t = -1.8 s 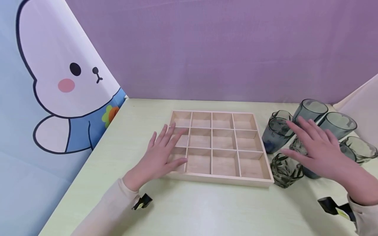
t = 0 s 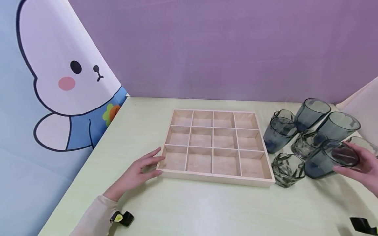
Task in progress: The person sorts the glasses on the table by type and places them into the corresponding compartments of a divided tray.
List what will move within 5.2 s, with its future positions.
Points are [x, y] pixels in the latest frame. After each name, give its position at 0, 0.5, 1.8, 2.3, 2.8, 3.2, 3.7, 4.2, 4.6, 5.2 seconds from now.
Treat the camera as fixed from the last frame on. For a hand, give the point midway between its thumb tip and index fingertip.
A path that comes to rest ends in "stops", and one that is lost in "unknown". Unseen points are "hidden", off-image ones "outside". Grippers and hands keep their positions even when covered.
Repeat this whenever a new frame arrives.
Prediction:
tall blue-gray glass: [331, 159] [332, 159] [335, 155] [333, 151] [331, 144] [310, 140] [277, 138] [253, 135] [239, 132] [222, 124]

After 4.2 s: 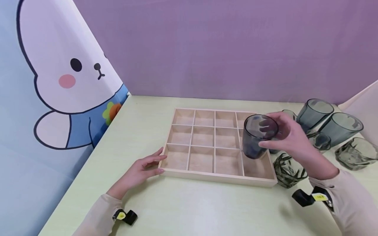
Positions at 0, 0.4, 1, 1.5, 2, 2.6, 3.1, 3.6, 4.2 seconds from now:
tall blue-gray glass: [259, 136] [243, 132] [225, 124] [212, 117] [198, 112] [189, 104] [184, 109] [182, 111] [182, 111]
right hand: [262, 131] [245, 126] [227, 116] [213, 110] [199, 104] [189, 98] [183, 104] [181, 107] [183, 107]

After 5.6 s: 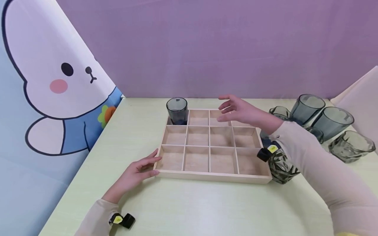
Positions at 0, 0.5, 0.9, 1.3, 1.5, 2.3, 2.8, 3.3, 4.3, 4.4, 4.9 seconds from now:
tall blue-gray glass: [273, 134] [273, 134] [273, 134] [273, 134] [273, 134] [273, 134] [276, 132] [277, 132] [280, 120] [279, 118] [268, 112]
right hand: [218, 108] [234, 108] [256, 104] [277, 103] [283, 105] [280, 124] [278, 124] [278, 124] [281, 110] [282, 108] [270, 101]

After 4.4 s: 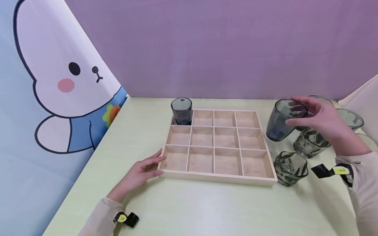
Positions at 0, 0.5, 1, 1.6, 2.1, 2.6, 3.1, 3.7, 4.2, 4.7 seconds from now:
tall blue-gray glass: [286, 120] [274, 114] [255, 114] [238, 115] [228, 112] [221, 110] [212, 108] [207, 111] [205, 112] [204, 112]
right hand: [288, 109] [276, 102] [256, 103] [238, 104] [228, 101] [223, 100] [214, 98] [207, 104] stops

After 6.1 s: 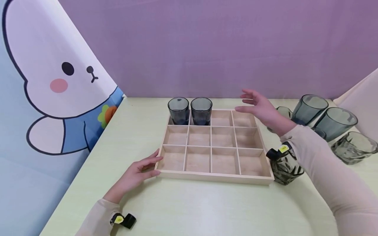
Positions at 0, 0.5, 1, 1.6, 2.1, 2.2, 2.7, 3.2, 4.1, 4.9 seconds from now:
tall blue-gray glass: [334, 124] [334, 124] [334, 124] [334, 124] [334, 124] [334, 124] [334, 124] [339, 125] hidden [354, 118]
right hand: [238, 98] [258, 96] [277, 95] [301, 93] [331, 93] [337, 94] [344, 106] [339, 114] unknown

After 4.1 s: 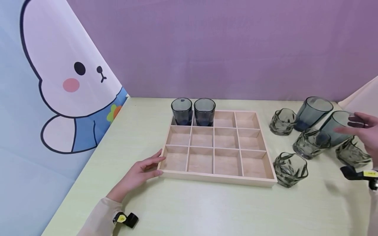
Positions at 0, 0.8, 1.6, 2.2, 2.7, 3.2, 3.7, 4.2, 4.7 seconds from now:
tall blue-gray glass: hidden [353, 119] [330, 113] [303, 115] [287, 117] [272, 119] [260, 116] [250, 114] [243, 112]

